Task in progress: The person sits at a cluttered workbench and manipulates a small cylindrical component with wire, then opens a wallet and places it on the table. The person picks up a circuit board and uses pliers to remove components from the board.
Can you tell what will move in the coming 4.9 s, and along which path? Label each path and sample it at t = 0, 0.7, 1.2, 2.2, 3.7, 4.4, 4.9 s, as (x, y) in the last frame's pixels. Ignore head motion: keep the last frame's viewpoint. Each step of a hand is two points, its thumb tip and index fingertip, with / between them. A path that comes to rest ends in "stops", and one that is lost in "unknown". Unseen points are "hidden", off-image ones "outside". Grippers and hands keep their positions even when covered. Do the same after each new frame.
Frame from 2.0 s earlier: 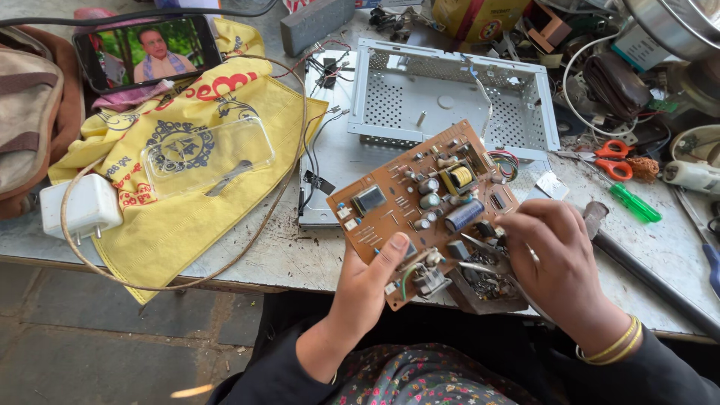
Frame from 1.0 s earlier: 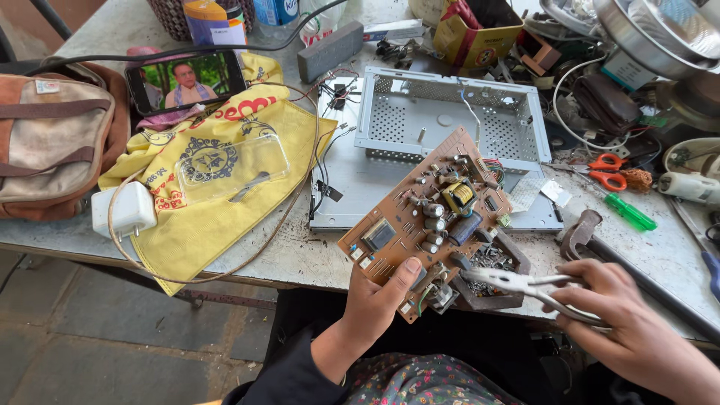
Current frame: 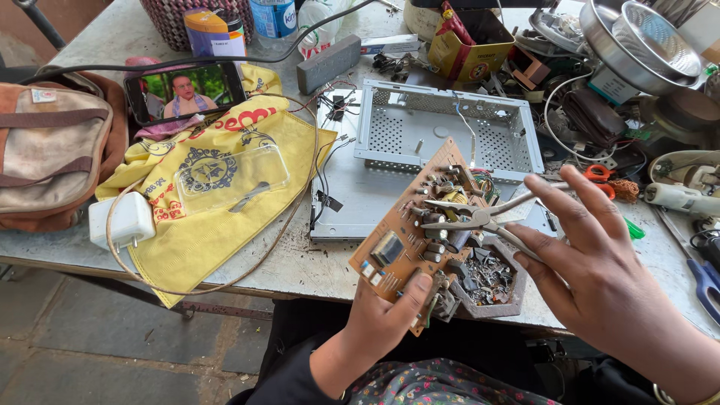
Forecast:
brown circuit board: (419, 231) (421, 207) (427, 213) (440, 237) (431, 239) (432, 248) (431, 246)
metal long-nose pliers: (486, 218) (491, 230) (467, 280) (459, 292) (454, 301) (466, 320) (469, 320)
left hand: (425, 279)/(428, 259) (410, 246)/(404, 218) (391, 251)/(397, 228) (410, 281)/(416, 241) (392, 276)/(399, 244) (393, 281)/(407, 250) (390, 279)/(402, 247)
right hand: (526, 262)/(513, 230) (517, 266)/(482, 240) (516, 303)/(464, 294) (474, 320)/(448, 328) (466, 309)/(417, 315) (482, 324)/(427, 348) (488, 325)/(438, 340)

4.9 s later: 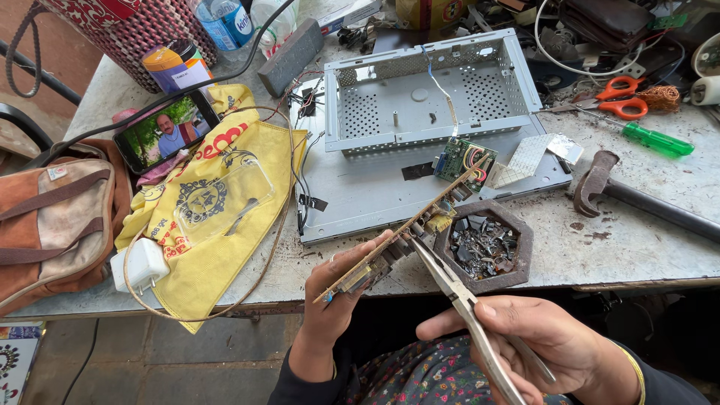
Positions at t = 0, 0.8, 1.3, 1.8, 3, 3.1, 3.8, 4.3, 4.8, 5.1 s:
brown circuit board: (405, 234) (403, 232) (398, 242) (402, 228) (382, 205) (377, 200) (388, 216) (394, 219) (375, 220) (383, 231)
metal long-nose pliers: (464, 301) (454, 301) (455, 303) (442, 299) (413, 312) (423, 300) (437, 245) (463, 217) (447, 221) (459, 227)
left hand: (370, 277)/(372, 243) (368, 279)/(372, 245) (372, 282)/(375, 251) (370, 278)/(372, 245) (344, 251)/(350, 246) (338, 248)/(345, 245) (354, 262)/(355, 225) (390, 276)/(373, 219) (361, 260)/(358, 237) (377, 280)/(362, 229)
right hand: (485, 303)/(436, 327) (472, 306)/(428, 327) (473, 298)/(423, 323) (459, 298)/(406, 316) (425, 331)/(395, 319) (432, 318)/(405, 302) (454, 262)/(444, 235) (475, 226)/(455, 192) (469, 254)/(443, 189) (482, 258)/(454, 190)

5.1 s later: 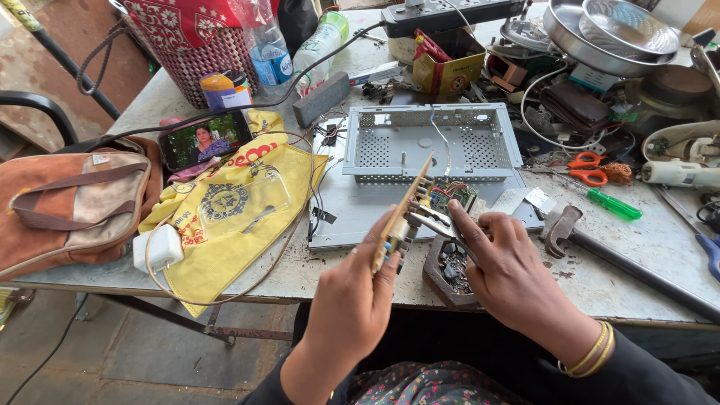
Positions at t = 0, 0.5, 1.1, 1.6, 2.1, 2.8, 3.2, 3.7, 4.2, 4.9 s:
brown circuit board: (403, 216) (414, 219) (408, 225) (403, 222) (402, 222) (407, 223) (408, 223) (405, 219) (402, 221) (366, 234)
metal long-nose pliers: (457, 233) (463, 232) (465, 243) (459, 235) (454, 246) (450, 250) (458, 245) (453, 242) (445, 250) (545, 203)
left hand: (392, 256)/(386, 212) (407, 267)/(402, 215) (393, 270)/(394, 222) (387, 266)/(387, 220) (386, 261)/(386, 219) (391, 270)/(390, 224) (395, 270)/(391, 224) (396, 268)/(389, 224) (388, 268)/(383, 225) (352, 268)/(347, 245)
right hand: (472, 263)/(456, 201) (489, 265)/(466, 205) (485, 276)/(470, 233) (484, 263)/(459, 208) (473, 276)/(450, 226) (459, 293)/(457, 236) (470, 283)/(472, 237) (471, 277)/(470, 233) (458, 304)/(449, 240) (540, 220)/(544, 189)

